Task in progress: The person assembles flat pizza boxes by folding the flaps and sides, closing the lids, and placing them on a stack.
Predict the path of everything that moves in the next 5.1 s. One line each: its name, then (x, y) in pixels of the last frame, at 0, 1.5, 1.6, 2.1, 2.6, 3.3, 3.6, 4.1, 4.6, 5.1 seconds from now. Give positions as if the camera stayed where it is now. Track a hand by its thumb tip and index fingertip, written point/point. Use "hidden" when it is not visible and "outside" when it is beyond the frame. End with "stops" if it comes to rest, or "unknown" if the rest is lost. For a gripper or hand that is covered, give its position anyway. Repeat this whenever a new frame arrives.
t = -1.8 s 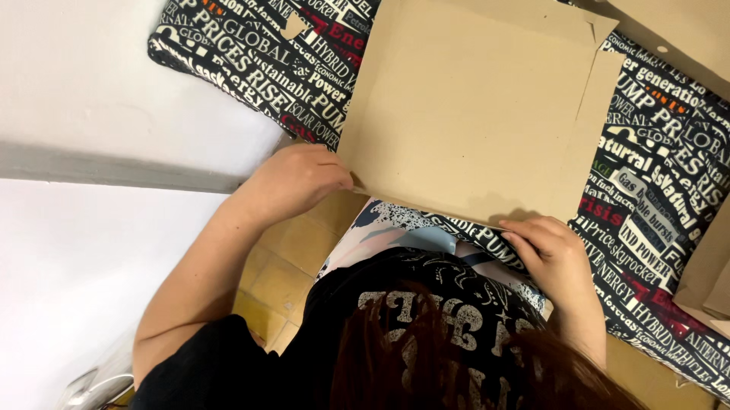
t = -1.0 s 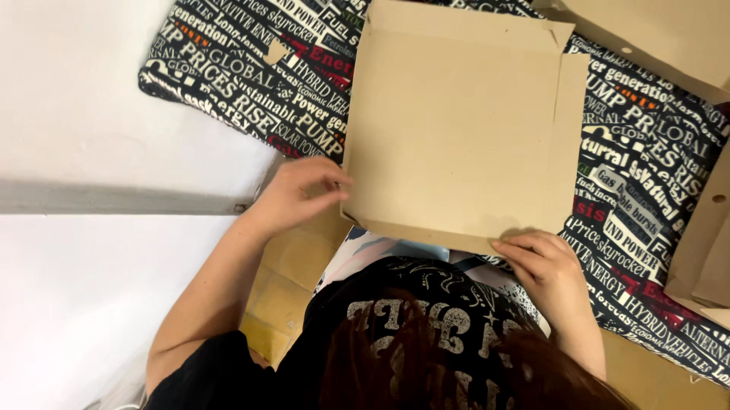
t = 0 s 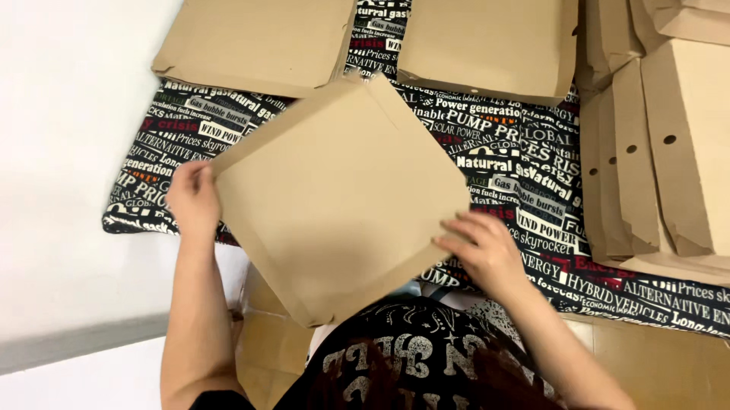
cardboard pizza box base: (340, 199) (371, 168) (368, 167) (376, 173) (389, 189) (444, 215) (452, 202) stops
cardboard pizza box lid: (488, 34) (488, 34) (488, 34) (488, 34) (488, 34) (488, 34) (488, 34) (511, 12) outside outside
left hand: (209, 170)/(212, 164) (331, 282)/(333, 280) (336, 281)/(338, 280) (302, 237)/(296, 225) (298, 116)/(280, 115) (406, 94)/(407, 100) (388, 63)/(395, 65) (419, 51)/(406, 58) (411, 57)/(415, 53) (403, 52)/(389, 31)
right hand: (450, 241)/(436, 239) (346, 279)/(346, 271) (344, 279)/(343, 270) (429, 201)/(430, 183) (490, 200)/(489, 189) (569, 120)/(554, 120) (584, 96)/(571, 102) (572, 78)/(577, 87) (575, 75)/(569, 84) (566, 76)/(576, 61)

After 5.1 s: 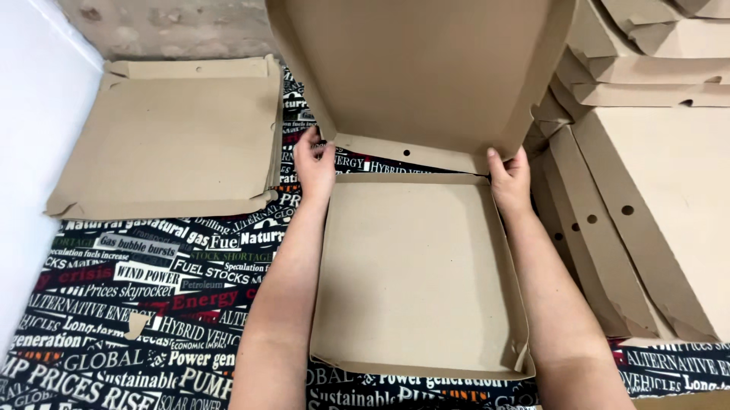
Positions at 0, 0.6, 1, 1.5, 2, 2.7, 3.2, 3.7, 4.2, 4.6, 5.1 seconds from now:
cardboard pizza box lid: (420, 63) (400, 152) (432, 102) (474, 237) (490, 311) (476, 301) (492, 299) (531, 300) (515, 288) (444, 312) (448, 294)
left hand: (329, 147)/(311, 129) (332, 132)/(321, 118) (328, 149)/(319, 141) (330, 168)/(317, 150) (330, 226)/(316, 196) (308, 225)/(317, 212) (310, 215)/(315, 219) (322, 207)/(328, 215) (317, 207)/(323, 218) (317, 210)/(321, 212) (341, 177)/(331, 175)
right hand: (490, 149)/(496, 135) (491, 150)/(488, 139) (490, 149)/(489, 139) (489, 159)/(497, 139) (496, 215)/(515, 189) (505, 218)/(500, 200) (510, 219)/(501, 206) (520, 200)/(507, 192) (503, 186)/(496, 182) (491, 194)/(487, 179) (475, 193)/(474, 190)

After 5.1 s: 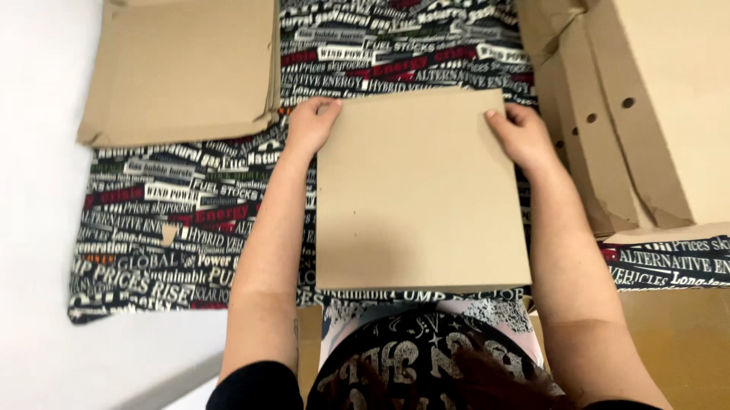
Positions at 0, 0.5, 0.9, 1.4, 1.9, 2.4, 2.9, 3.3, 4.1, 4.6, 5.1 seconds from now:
cardboard pizza box base: hidden hidden hidden hidden hidden (408, 54) (428, 10) (427, 59) (420, 104) (419, 117) (420, 127)
cardboard pizza box lid: (420, 191) (419, 198) (415, 190) (413, 197) (411, 212) (403, 180) (414, 171) (423, 184) (419, 237) (413, 248) (415, 255)
left hand: (342, 100)/(333, 100) (349, 99)/(346, 108) (310, 128)/(305, 116) (325, 240)/(312, 213) (321, 239)/(318, 214) (290, 243)/(296, 204) (295, 192)/(290, 165) (289, 161)/(230, 107) (314, 201)/(267, 145) (327, 225)/(289, 152) (284, 261)/(262, 173)
right hand: (486, 110)/(487, 108) (495, 107)/(495, 104) (493, 134)/(500, 119) (524, 245)/(525, 213) (514, 264)/(511, 219) (538, 265)/(521, 217) (533, 260)/(531, 213) (532, 209)/(574, 164) (538, 192)/(585, 132) (513, 222)/(583, 159) (519, 227)/(593, 154)

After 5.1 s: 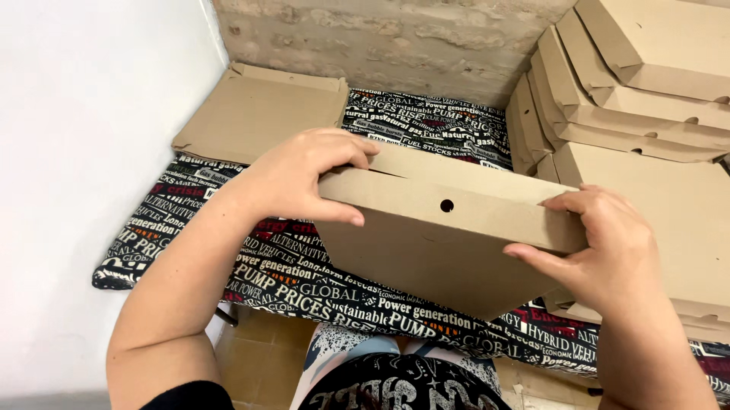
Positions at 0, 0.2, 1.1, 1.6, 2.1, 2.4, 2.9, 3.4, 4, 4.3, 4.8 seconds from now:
cardboard pizza box base: (456, 174) (464, 161) hidden hidden hidden hidden hidden hidden hidden hidden hidden
cardboard pizza box lid: (443, 245) (435, 243) (433, 232) (399, 233) (370, 203) (419, 202) (524, 222) (613, 230) (624, 248) (626, 297) (635, 235)
left hand: (364, 222)/(367, 168) (379, 176)/(393, 120) (358, 185)/(366, 150) (318, 204)/(331, 191) (321, 247)/(316, 233) (372, 211)/(372, 183) (533, 182)/(526, 186) (645, 183)/(607, 197) (607, 219)/(594, 237) (584, 310)/(591, 315) (610, 289)/(613, 296)
right hand: (510, 249)/(555, 206) (514, 240)/(554, 199) (533, 210)/(553, 178) (525, 257)/(516, 233) (498, 290)/(501, 267) (612, 300)/(606, 272) (693, 358)/(698, 307) outside outside outside outside

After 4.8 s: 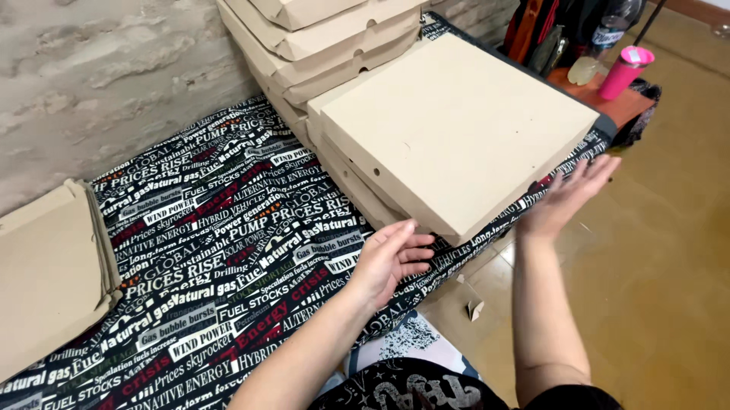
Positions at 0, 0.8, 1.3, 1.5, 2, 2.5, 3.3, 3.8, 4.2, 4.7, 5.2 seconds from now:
cardboard pizza box lid: (46, 279) (46, 279) (18, 287) (17, 285) outside (203, 284) (235, 294) (234, 295) (233, 295) (266, 261) (277, 266)
left hand: (409, 226)/(420, 224) (174, 335)/(175, 330) (116, 287)/(99, 296) (103, 293)/(104, 300) (48, 294)/(63, 303) (260, 357)/(258, 354) outside (252, 406)/outside (255, 409)/(244, 400) (218, 365)/(214, 371) outside/(203, 409)
right hand: (590, 176)/(606, 158) (383, 282)/(383, 253) (359, 281)/(357, 251) (362, 281)/(358, 253) (354, 286)/(353, 256) (337, 310)/(332, 279) (249, 406)/(240, 395) (253, 397)/(251, 389) (266, 392)/(267, 387) (339, 291)/(327, 275) (295, 391)/(279, 367)

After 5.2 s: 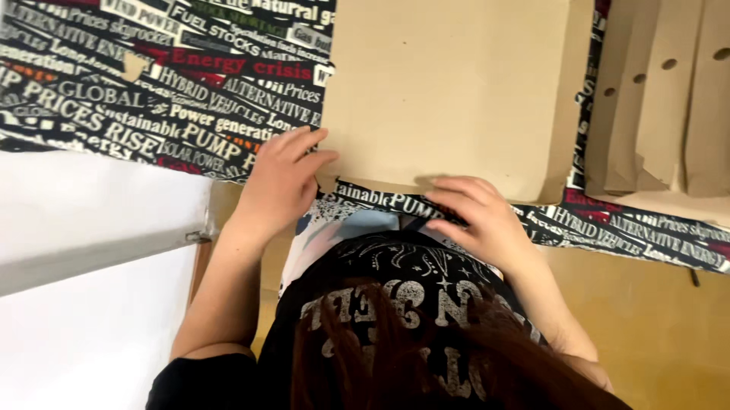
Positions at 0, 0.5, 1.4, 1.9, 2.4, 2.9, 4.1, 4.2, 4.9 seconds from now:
cardboard pizza box lid: (454, 82) (456, 83) (459, 89) (448, 103) (457, 77) outside outside stops
left hand: (316, 173)/(339, 157) (344, 179)/(348, 178) (337, 174)/(336, 155) outside outside outside outside outside outside
right hand: (427, 221)/(433, 190) (400, 194)/(395, 185) (449, 183)/(449, 146) (528, 142)/(572, 92) (459, 175)/(457, 166) (452, 72)/(449, 63) outside (453, 17)/outside (444, 81)/(475, 31)

